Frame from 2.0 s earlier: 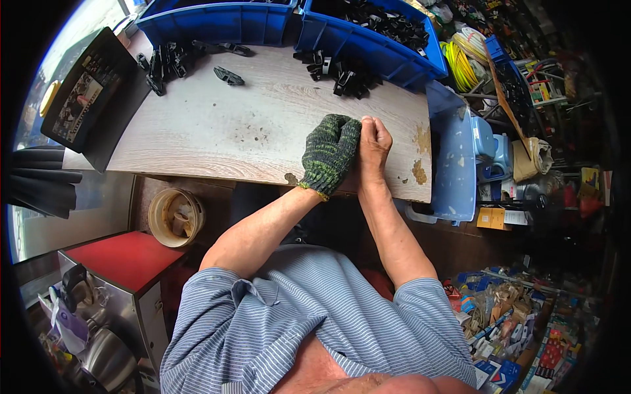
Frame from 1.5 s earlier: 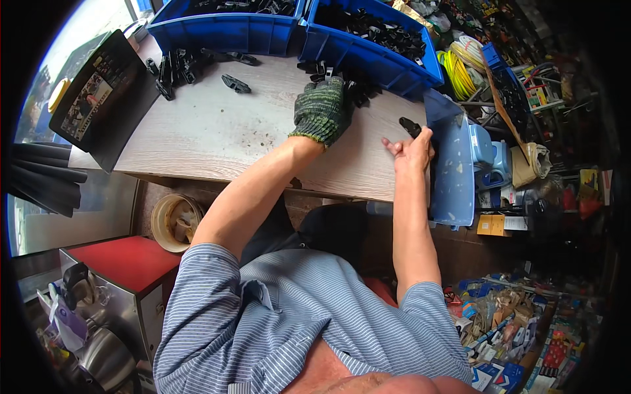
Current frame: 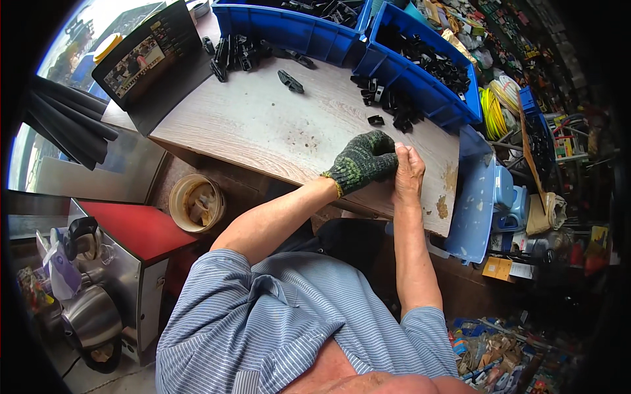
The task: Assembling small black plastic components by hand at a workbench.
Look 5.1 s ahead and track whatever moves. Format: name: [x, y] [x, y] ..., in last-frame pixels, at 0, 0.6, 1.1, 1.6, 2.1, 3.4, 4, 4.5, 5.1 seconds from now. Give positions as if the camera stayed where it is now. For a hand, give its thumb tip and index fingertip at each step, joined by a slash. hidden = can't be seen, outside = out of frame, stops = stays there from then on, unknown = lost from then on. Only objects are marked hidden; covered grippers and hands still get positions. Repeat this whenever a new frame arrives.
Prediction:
black plastic clip body: [291, 82] [291, 82] [303, 89] [314, 96] [378, 159] [460, 170] [440, 138] stops
small black plastic cap: [376, 120] [376, 120] [376, 120] [376, 120] [376, 120] hidden hidden [396, 152] [400, 158]
black plastic clip body: [303, 60] [303, 60] [303, 60] [303, 60] [303, 60] [303, 60] [303, 60] [303, 60] [328, 86]
left hand: [397, 158]/[391, 157] [367, 163]/[374, 149] [297, 85]/[304, 72] [312, 96]/[305, 87] [366, 155]/[369, 153] [380, 119]/[389, 115] [398, 167]/[407, 144] [396, 163]/[402, 141] [303, 67]/[306, 58]
right hand: [400, 144]/[394, 152] [381, 141]/[367, 155] [391, 140]/[383, 169] [390, 147]/[378, 159] [402, 146]/[387, 151] [478, 172]/[465, 174] [404, 153]/[396, 150] [403, 151]/[389, 161] [411, 153]/[398, 171]

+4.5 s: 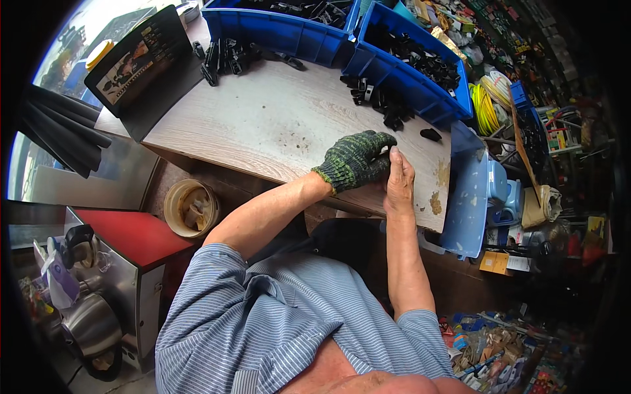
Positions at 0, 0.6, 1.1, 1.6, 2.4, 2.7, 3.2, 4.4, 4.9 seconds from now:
small black plastic cap: [387, 151] [392, 156] [392, 156] [392, 156] [396, 160] [401, 161] [401, 163] hidden hidden
black plastic clip body: [293, 62] [318, 86] [341, 111] [387, 163] [393, 164] [396, 162] [398, 164] hidden hidden
left hand: [389, 161]/[394, 139] [294, 69]/[296, 60] [330, 116]/[331, 109] [373, 157]/[376, 151] [389, 165]/[388, 147] [387, 164]/[385, 153] [387, 166]/[387, 153] [392, 175]/[394, 162] [390, 176]/[391, 163]
right hand: [394, 149]/[381, 159] [403, 151]/[390, 169] [404, 151]/[389, 167] [403, 156]/[392, 164] [405, 158]/[395, 162] [410, 159]/[398, 163] [411, 156]/[401, 170] [434, 137]/[435, 145] [420, 123]/[422, 126]

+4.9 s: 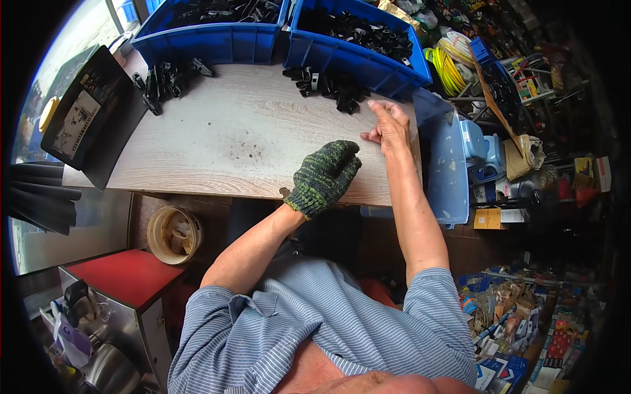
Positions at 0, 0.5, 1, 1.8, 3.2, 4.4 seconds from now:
small black plastic cap: [348, 105] [348, 102] [344, 103] [341, 132] [344, 136] [344, 136]
left hand: [355, 163]/[353, 149] [353, 164]/[353, 150] [351, 160]/[351, 146] [334, 125]/[329, 119] [252, 86]/[240, 83] [263, 96]/[249, 93]
right hand: [377, 100]/[381, 103] [338, 100]/[347, 96] [346, 98]/[350, 103] [346, 125]/[348, 133] [355, 126]/[349, 146] [354, 126]/[347, 145]

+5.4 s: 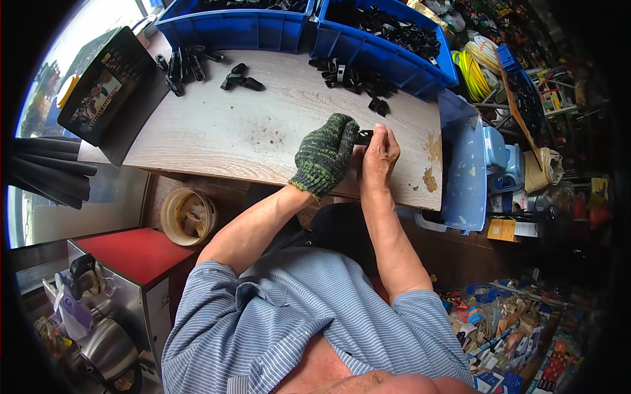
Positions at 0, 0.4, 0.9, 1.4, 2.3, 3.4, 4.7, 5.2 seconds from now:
black plastic clip body: [362, 139] [370, 141] [367, 145] [374, 144] [367, 142] hidden hidden hidden
small black plastic cap: [381, 107] [381, 107] [381, 107] [381, 107] [381, 107] [381, 107] [370, 124] [367, 132]
black plastic clip body: [251, 84] [251, 84] [251, 84] [251, 84] [251, 84] [295, 102] [284, 107] [321, 123]
left hand: [350, 129]/[349, 124] [357, 132]/[354, 123] [361, 141]/[357, 132] [367, 137]/[364, 127] [349, 120]/[338, 103] [287, 109]/[293, 101] [365, 136]/[360, 128] [316, 119]/[305, 100]
right hand: [380, 125]/[370, 137] [385, 129]/[376, 140] [380, 130]/[374, 143] [386, 132]/[381, 148] [384, 131]/[375, 142] [446, 125]/[438, 133] [374, 118]/[373, 133] [376, 122]/[369, 139]

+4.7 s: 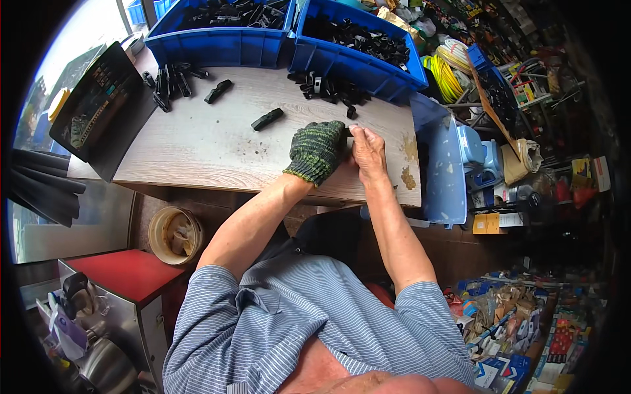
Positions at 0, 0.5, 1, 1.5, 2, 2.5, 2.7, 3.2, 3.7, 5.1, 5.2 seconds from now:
black plastic clip body: [267, 119] [303, 133] [342, 149] [354, 148] [364, 148] hidden hidden hidden hidden hidden hidden
black plastic clip body: [218, 91] [218, 91] [218, 91] [218, 91] [218, 91] [263, 108] [281, 116] [282, 115] [272, 122] [332, 148] [333, 147]
small black plastic cap: [352, 112] [352, 112] [352, 112] [352, 112] [352, 112] [352, 112] [352, 112] [357, 109] [331, 137] [338, 139] [338, 141]
left hand: [345, 142]/[340, 136] [299, 129]/[288, 112] [333, 150]/[331, 143] [352, 147]/[348, 133] [299, 110]/[282, 95] [258, 115]/[261, 105] [275, 122]/[280, 111] [280, 120]/[280, 110] [329, 141]/[330, 126] [321, 149]/[321, 140] [323, 146]/[323, 135]
right hand: [352, 125]/[352, 139] [354, 128]/[349, 145] [365, 133]/[353, 144] [362, 141]/[358, 151] [380, 136]/[373, 149] [411, 123]/[405, 134] [372, 112]/[378, 122] [355, 111]/[362, 122] [338, 128]/[336, 142] [352, 130]/[340, 142] [349, 132]/[340, 144]

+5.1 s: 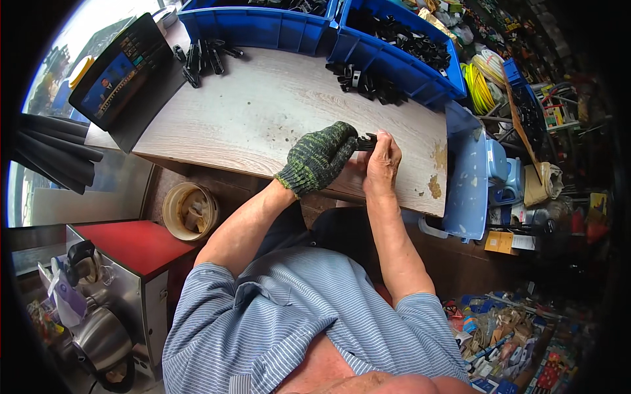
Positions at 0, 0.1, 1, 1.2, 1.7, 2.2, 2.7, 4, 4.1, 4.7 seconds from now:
black plastic clip body: [363, 145] [364, 143] [419, 141] hidden hidden hidden hidden hidden hidden hidden
black plastic clip body: hidden hidden hidden hidden hidden hidden [300, 82] [291, 84] [291, 84] [353, 127]
small black plastic cap: hidden hidden hidden hidden hidden [396, 100] [410, 112] [361, 131] [363, 134] [377, 131]
left hand: [351, 144]/[353, 135] [354, 142]/[355, 130] [234, 59]/[241, 42] [238, 61]/[248, 47] [287, 83]/[294, 71] [290, 89]/[293, 78] [302, 82]/[293, 71] [356, 116]/[353, 114] [354, 118]/[349, 112] [344, 130]/[345, 121]
right hand: [384, 129]/[371, 140] [381, 130]/[370, 142] [436, 136]/[426, 143] [469, 149]/[458, 155] [411, 106]/[413, 114] [397, 95]/[400, 98] [412, 107]/[409, 111] [364, 124]/[360, 134] [368, 126]/[364, 138] [387, 124]/[375, 137]

